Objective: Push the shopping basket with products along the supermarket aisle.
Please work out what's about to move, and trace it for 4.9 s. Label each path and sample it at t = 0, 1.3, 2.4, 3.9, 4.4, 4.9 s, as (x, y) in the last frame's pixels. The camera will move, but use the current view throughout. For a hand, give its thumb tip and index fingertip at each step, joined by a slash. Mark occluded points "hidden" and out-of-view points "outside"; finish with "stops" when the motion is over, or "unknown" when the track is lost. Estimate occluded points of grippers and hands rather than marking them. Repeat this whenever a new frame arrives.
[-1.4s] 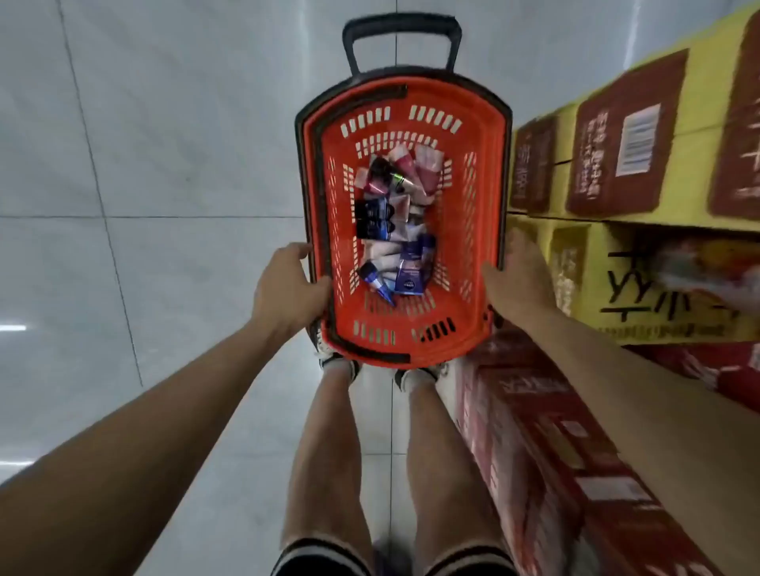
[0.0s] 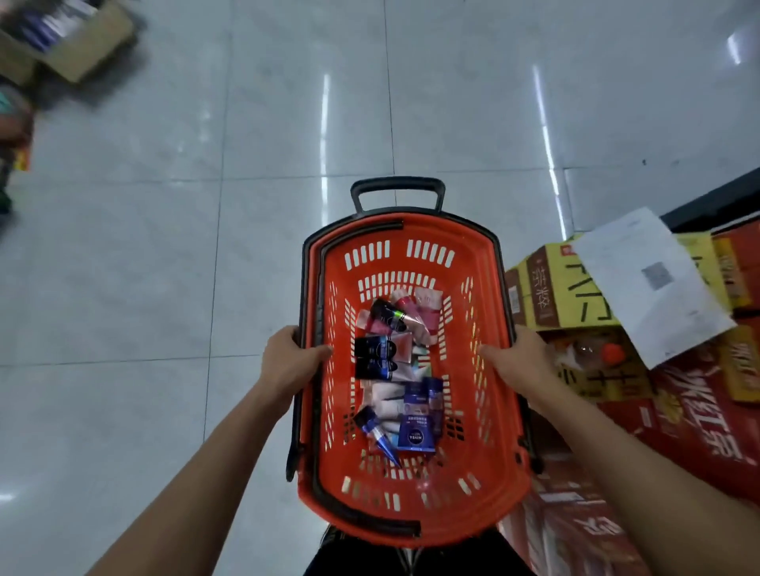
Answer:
red shopping basket: (410, 374) (342, 306) (439, 23) outside outside outside
left hand: (333, 348)/(320, 337) (220, 246)/(195, 245) outside outside outside outside
right hand: (477, 344)/(492, 335) (450, 263)/(485, 260) outside outside outside outside

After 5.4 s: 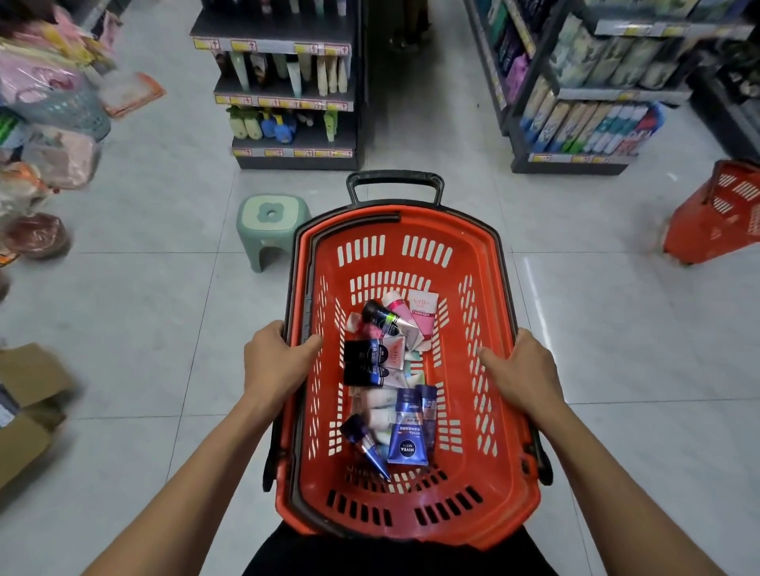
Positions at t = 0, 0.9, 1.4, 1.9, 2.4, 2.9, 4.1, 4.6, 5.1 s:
red shopping basket: (405, 374) (476, 188) (462, 139) (422, 73) (419, 42) (430, 7) outside outside (286, 44)
left hand: (321, 327)/(302, 329) (418, 150)/(400, 159) (410, 103)/(398, 108) (375, 40)/(365, 42) (378, 10)/(369, 13) outside (277, 2)/(272, 14) outside/(255, 4) (262, 54)/(259, 65)
right hand: (478, 342)/(503, 340) (530, 168)/(542, 175) (506, 122)/(518, 128) (465, 61)/(479, 66) (461, 31)/(472, 33) outside outside outside (281, 27)/(285, 23)

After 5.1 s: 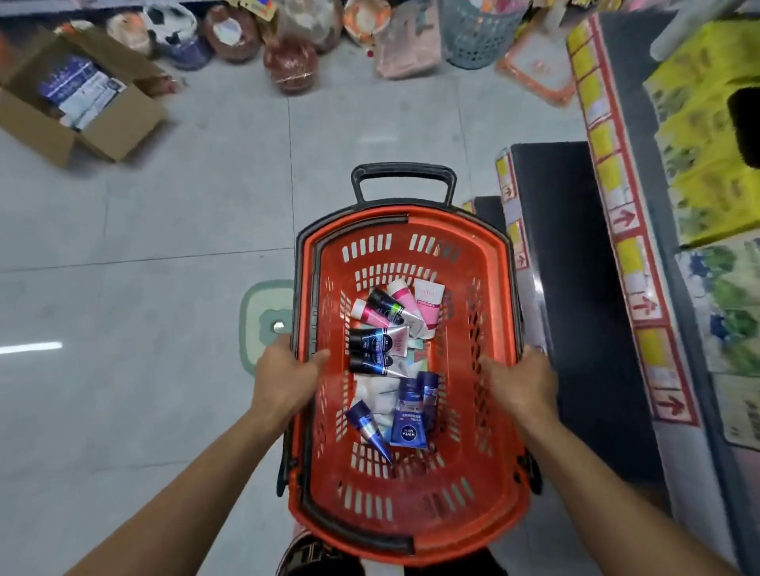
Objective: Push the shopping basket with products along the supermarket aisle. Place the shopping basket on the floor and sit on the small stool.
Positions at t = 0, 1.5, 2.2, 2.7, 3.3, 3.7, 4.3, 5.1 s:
red shopping basket: (407, 380) (413, 331) (408, 336) stops
left hand: (332, 343)/(318, 335) (373, 338)/(360, 324) (360, 318)/(357, 304) (294, 337)/(296, 304) (383, 345)/(373, 337) (475, 329)/(463, 313) (504, 287)/(486, 286) (423, 309)/(416, 307)
right hand: (482, 353)/(497, 361) (451, 331)/(463, 329) (425, 329)/(424, 335) (377, 347)/(389, 337) (424, 379)/(433, 380) (477, 387)/(479, 391) (460, 358)/(455, 365) (412, 354)/(406, 357)

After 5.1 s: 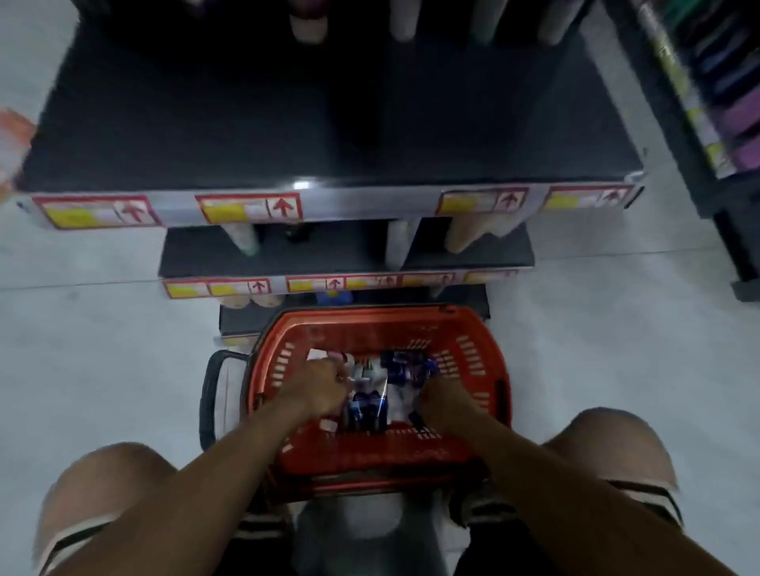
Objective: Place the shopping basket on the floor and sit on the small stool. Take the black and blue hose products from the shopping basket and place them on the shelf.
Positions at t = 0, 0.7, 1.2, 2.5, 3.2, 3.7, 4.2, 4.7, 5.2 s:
black and silver Softto tube with green label: (335, 386) (335, 386) (335, 386) (335, 386) (337, 387) (332, 378) (321, 376) (289, 346) (190, 233)
blue Nivea tube: (410, 373) (410, 373) (410, 373) (410, 373) (419, 364) (421, 359) (424, 374) (407, 346) (349, 230)
left hand: (350, 376)/(345, 387) (333, 417)/(335, 423) (332, 407)/(334, 411) (346, 401)/(325, 383) (349, 398)/(321, 381) (349, 402)/(317, 398) (348, 412)/(316, 404) (318, 389)/(278, 369) (231, 292)/(170, 260)
right hand: (421, 395)/(424, 405) (417, 425)/(419, 432) (408, 412)/(413, 424) (391, 360)/(404, 375) (394, 377)/(408, 383) (399, 391)/(419, 382) (401, 409)/(438, 399) (381, 389)/(422, 369) (307, 290)/(364, 251)

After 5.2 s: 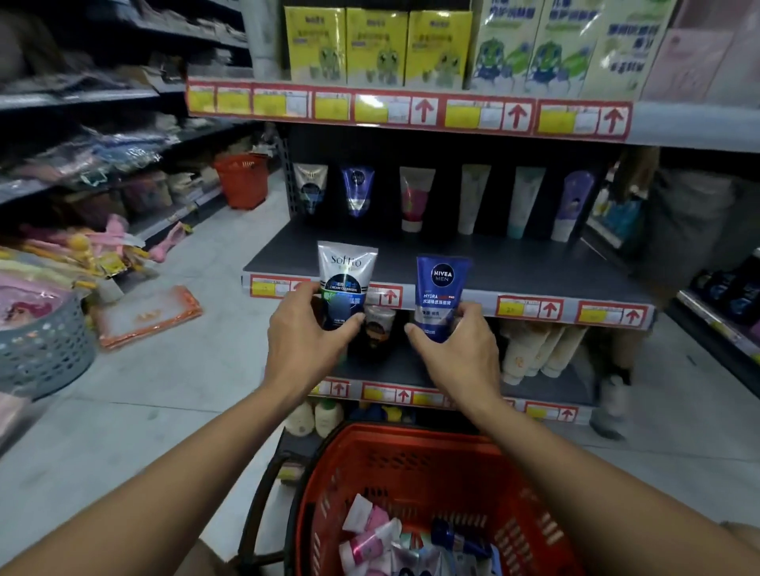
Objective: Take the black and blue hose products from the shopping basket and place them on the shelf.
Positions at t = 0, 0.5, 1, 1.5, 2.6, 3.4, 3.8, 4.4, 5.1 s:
black and silver Softto tube with green label: (344, 283) (301, 209) (300, 215) (304, 196) stops
blue Nivea tube: (438, 296) (386, 219) (377, 225) (359, 200) (355, 197) stops
left hand: (361, 315)/(332, 291) (318, 232)/(290, 220) (317, 240)/(287, 224) (320, 223)/(293, 213) (322, 218)/(300, 216) (318, 217)/(299, 216) (318, 216)/(287, 208) (310, 244)/(292, 239) (420, 305)/(407, 296)
right hand: (408, 325)/(448, 309) (363, 246)/(400, 238) (357, 253)/(379, 252) (342, 233)/(360, 228) (337, 227)/(358, 227) (341, 226)/(362, 229) (333, 224)/(362, 227) (381, 248)/(397, 240) (476, 319)/(491, 312)

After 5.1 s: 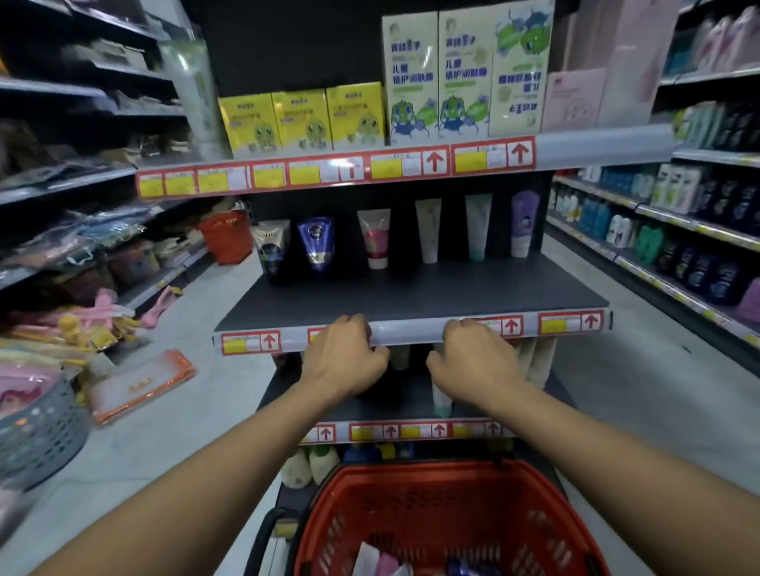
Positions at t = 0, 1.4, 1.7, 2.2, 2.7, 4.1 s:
black and silver Softto tube with blue label: hidden outside outside outside outside (389, 535)
blue Nivea tube: hidden hidden outside outside outside (468, 518)
left hand: (380, 342)/(368, 335) outside outside outside outside (410, 574)/(373, 534)
right hand: (434, 348)/(449, 339) outside outside outside outside (444, 555)/(477, 528)

